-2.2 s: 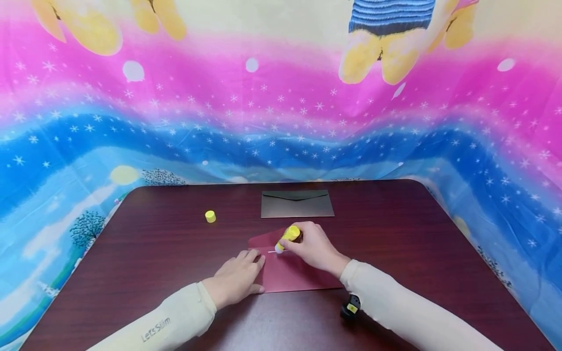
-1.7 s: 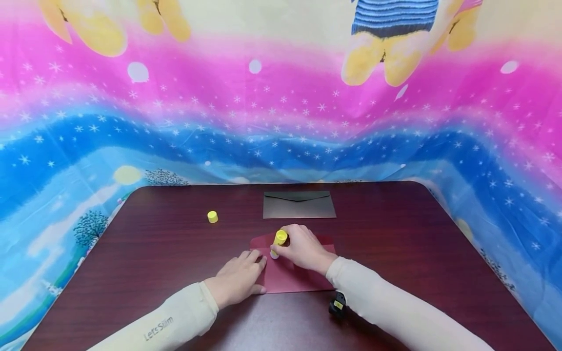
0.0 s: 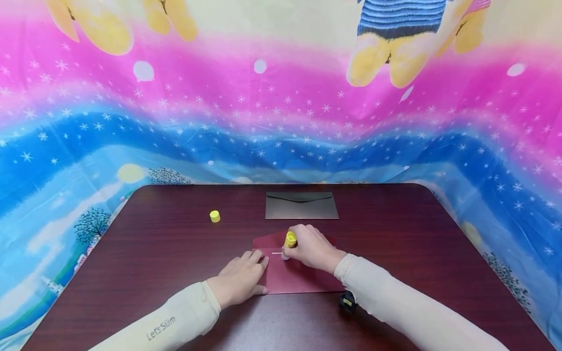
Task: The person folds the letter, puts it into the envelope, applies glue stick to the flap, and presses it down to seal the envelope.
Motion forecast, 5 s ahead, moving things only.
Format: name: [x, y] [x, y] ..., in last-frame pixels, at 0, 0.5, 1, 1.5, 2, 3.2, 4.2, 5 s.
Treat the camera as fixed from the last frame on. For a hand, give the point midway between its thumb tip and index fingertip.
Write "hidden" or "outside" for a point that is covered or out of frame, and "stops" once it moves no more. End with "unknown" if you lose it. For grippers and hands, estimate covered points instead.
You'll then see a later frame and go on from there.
yellow glue stick: [290, 243] [294, 243] [302, 243] [312, 243] [323, 243] [316, 240] [286, 247] [294, 250]
right hand: [289, 249] [294, 249] [301, 250] [312, 251] [323, 250] [314, 243] [284, 250] [291, 253]

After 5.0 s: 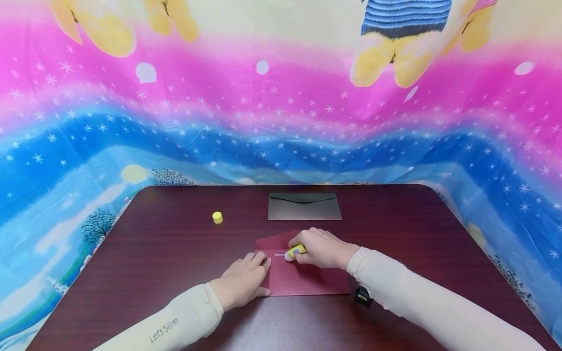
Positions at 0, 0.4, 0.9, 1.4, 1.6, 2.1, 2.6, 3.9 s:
yellow glue stick: [297, 252] [307, 251] [317, 251] [327, 252] [328, 251] [330, 250] [333, 245] [320, 238]
left hand: [273, 278] [273, 278] [273, 278] [273, 279] [273, 278] [273, 279] [273, 279] [288, 257]
right hand: [294, 255] [304, 255] [315, 254] [324, 255] [326, 254] [328, 254] [330, 249] [324, 242]

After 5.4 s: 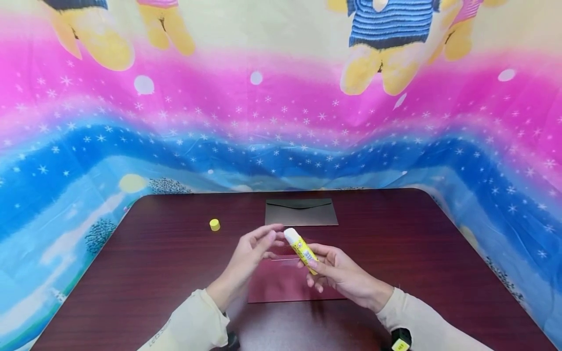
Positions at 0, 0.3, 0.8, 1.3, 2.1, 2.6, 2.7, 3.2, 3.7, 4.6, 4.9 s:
yellow glue stick: [302, 251] [304, 250] [301, 249] [296, 251] [293, 243] [290, 241] [290, 243] [292, 243] stops
left hand: [282, 230] [241, 213] [250, 225] [300, 241] [293, 234] [290, 232] [291, 233] stops

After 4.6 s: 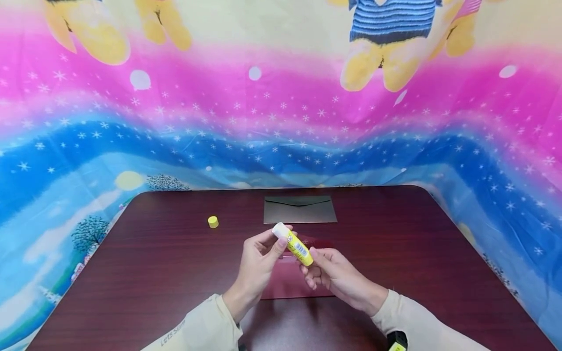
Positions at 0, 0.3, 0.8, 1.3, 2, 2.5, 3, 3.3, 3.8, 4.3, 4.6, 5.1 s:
yellow glue stick: [293, 244] [295, 243] [298, 245] [305, 242] [313, 240] [313, 240] [313, 239] [314, 238] [313, 238] [306, 248] [303, 255] [302, 265]
yellow glue stick cap: [212, 222] [212, 222] [212, 222] [212, 222] [212, 222] [212, 222] [211, 227] [217, 222] [253, 226] [270, 241] [275, 251] [279, 264]
left hand: [293, 233] [294, 233] [296, 238] [271, 232] [219, 214] [217, 220] [217, 225] [224, 220] [257, 226] [273, 243] [280, 250] [285, 265]
right hand: [305, 258] [307, 259] [302, 254] [310, 248] [318, 246] [318, 244] [318, 242] [317, 241] [317, 240] [310, 252] [308, 257] [305, 267]

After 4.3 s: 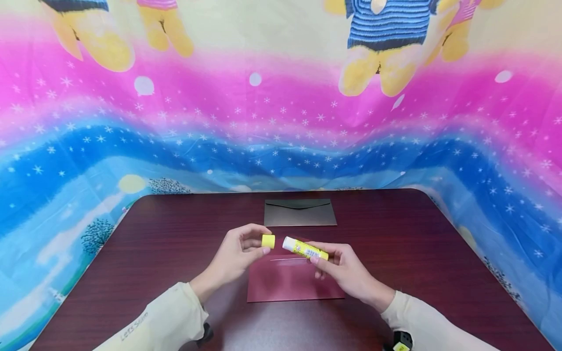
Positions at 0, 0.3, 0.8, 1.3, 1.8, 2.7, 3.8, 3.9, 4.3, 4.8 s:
yellow glue stick: [306, 250] [302, 256] [301, 266] [300, 268] [297, 269] [301, 273] [350, 244] [354, 241] [366, 236] [381, 237]
yellow glue stick cap: [269, 241] [274, 249] [278, 262] [277, 265] [275, 265] [286, 263] [340, 230] [346, 228] [359, 223] [374, 225]
left hand: [272, 244] [279, 251] [285, 266] [285, 269] [284, 270] [289, 266] [282, 272] stops
right hand: [310, 253] [307, 258] [304, 268] [300, 271] [296, 270] [298, 277] [349, 244] [354, 241] [367, 236] [382, 241]

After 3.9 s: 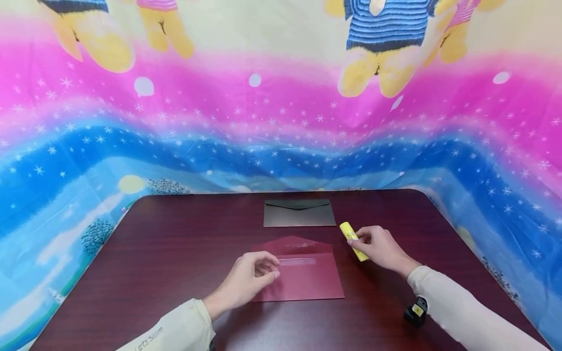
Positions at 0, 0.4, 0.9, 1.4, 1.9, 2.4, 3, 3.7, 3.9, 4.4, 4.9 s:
yellow glue stick: [354, 242] [366, 236] [380, 237] [386, 239] stops
yellow glue stick cap: [345, 228] [358, 223] [373, 226] [379, 227] stops
left hand: [282, 271] [282, 273] [282, 275] [283, 276] [284, 277] [279, 270] [266, 248] [271, 253] [272, 255] [276, 259] [279, 266]
right hand: [354, 242] [367, 237] [381, 241] [388, 242] [388, 240] [389, 231] [360, 228] [322, 255] [319, 259] [316, 261] [311, 268]

